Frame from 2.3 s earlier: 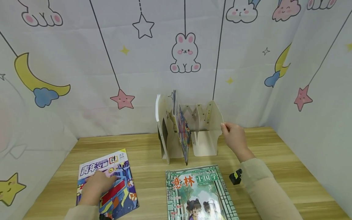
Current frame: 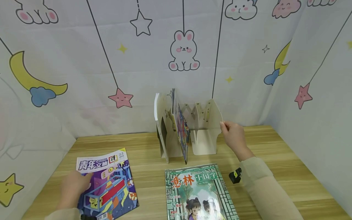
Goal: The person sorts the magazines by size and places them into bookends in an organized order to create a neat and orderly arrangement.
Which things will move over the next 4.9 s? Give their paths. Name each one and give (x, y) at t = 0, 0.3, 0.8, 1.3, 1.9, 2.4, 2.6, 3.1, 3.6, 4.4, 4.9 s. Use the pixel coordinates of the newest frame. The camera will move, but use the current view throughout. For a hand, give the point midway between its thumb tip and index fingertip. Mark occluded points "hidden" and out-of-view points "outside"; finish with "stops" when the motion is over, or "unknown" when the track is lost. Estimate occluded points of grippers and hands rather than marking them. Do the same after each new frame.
purple illustrated magazine: (106, 183) (106, 182) (107, 182) (107, 182) (107, 182) (107, 180) (106, 179) (107, 178) (107, 177) (106, 174) (106, 172)
left hand: (85, 176) (82, 177) (77, 177) (77, 174) (78, 169) (79, 165) (78, 164) (78, 163) (78, 161) (75, 161) (74, 160)

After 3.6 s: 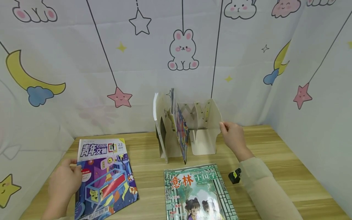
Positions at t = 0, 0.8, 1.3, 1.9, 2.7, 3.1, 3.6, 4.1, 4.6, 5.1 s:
purple illustrated magazine: (106, 177) (104, 173) (104, 172) (104, 171) (106, 168) (107, 165) (107, 162) (109, 160) (112, 158) (113, 157)
left hand: (76, 161) (74, 161) (72, 160) (72, 159) (72, 158) (74, 157) (74, 157) (78, 157) (81, 156) (82, 155)

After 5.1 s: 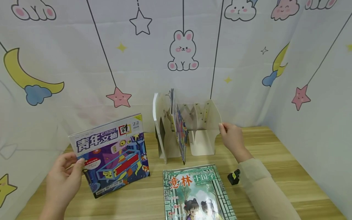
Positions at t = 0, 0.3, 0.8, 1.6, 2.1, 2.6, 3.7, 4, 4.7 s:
purple illustrated magazine: (112, 157) (113, 157) (114, 156) (119, 157) (123, 156) (126, 157) (133, 155) (138, 156) (145, 155)
left hand: (81, 155) (81, 155) (83, 156) (88, 157) (91, 156) (95, 156) (101, 153) (105, 153) (113, 153)

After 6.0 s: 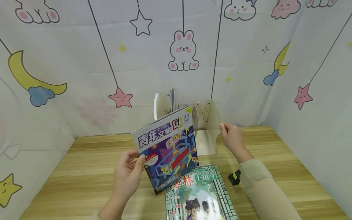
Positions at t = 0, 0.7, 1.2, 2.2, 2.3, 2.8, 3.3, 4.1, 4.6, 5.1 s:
purple illustrated magazine: (168, 150) (178, 147) (184, 144) (191, 137) (191, 137) (191, 134) (194, 129) (189, 129) (190, 126) (193, 129)
left hand: (141, 153) (157, 155) (171, 154) (183, 145) (184, 145) (182, 143) (187, 136) (180, 134) (184, 134) (188, 138)

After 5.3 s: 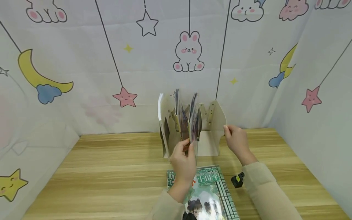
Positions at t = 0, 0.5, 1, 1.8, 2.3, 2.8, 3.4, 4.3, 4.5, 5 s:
purple illustrated magazine: (193, 131) (188, 134) (191, 131) (191, 127) (185, 129) stops
left hand: (189, 141) (182, 142) (187, 139) (189, 136) (184, 137) (181, 139) (180, 139) (175, 145) (174, 147) (174, 155)

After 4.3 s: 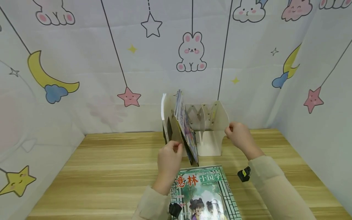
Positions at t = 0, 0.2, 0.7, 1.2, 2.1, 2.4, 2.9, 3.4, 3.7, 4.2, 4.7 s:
green illustrated magazine: (204, 199) (204, 199) (204, 199) (204, 199) (204, 199) (204, 199) (204, 199) (206, 198) (206, 197) (208, 197) (210, 189)
left hand: (178, 144) (176, 146) (176, 154) (175, 163) (173, 180) (173, 183) (169, 183) (173, 188) (174, 185) (177, 186) (181, 179)

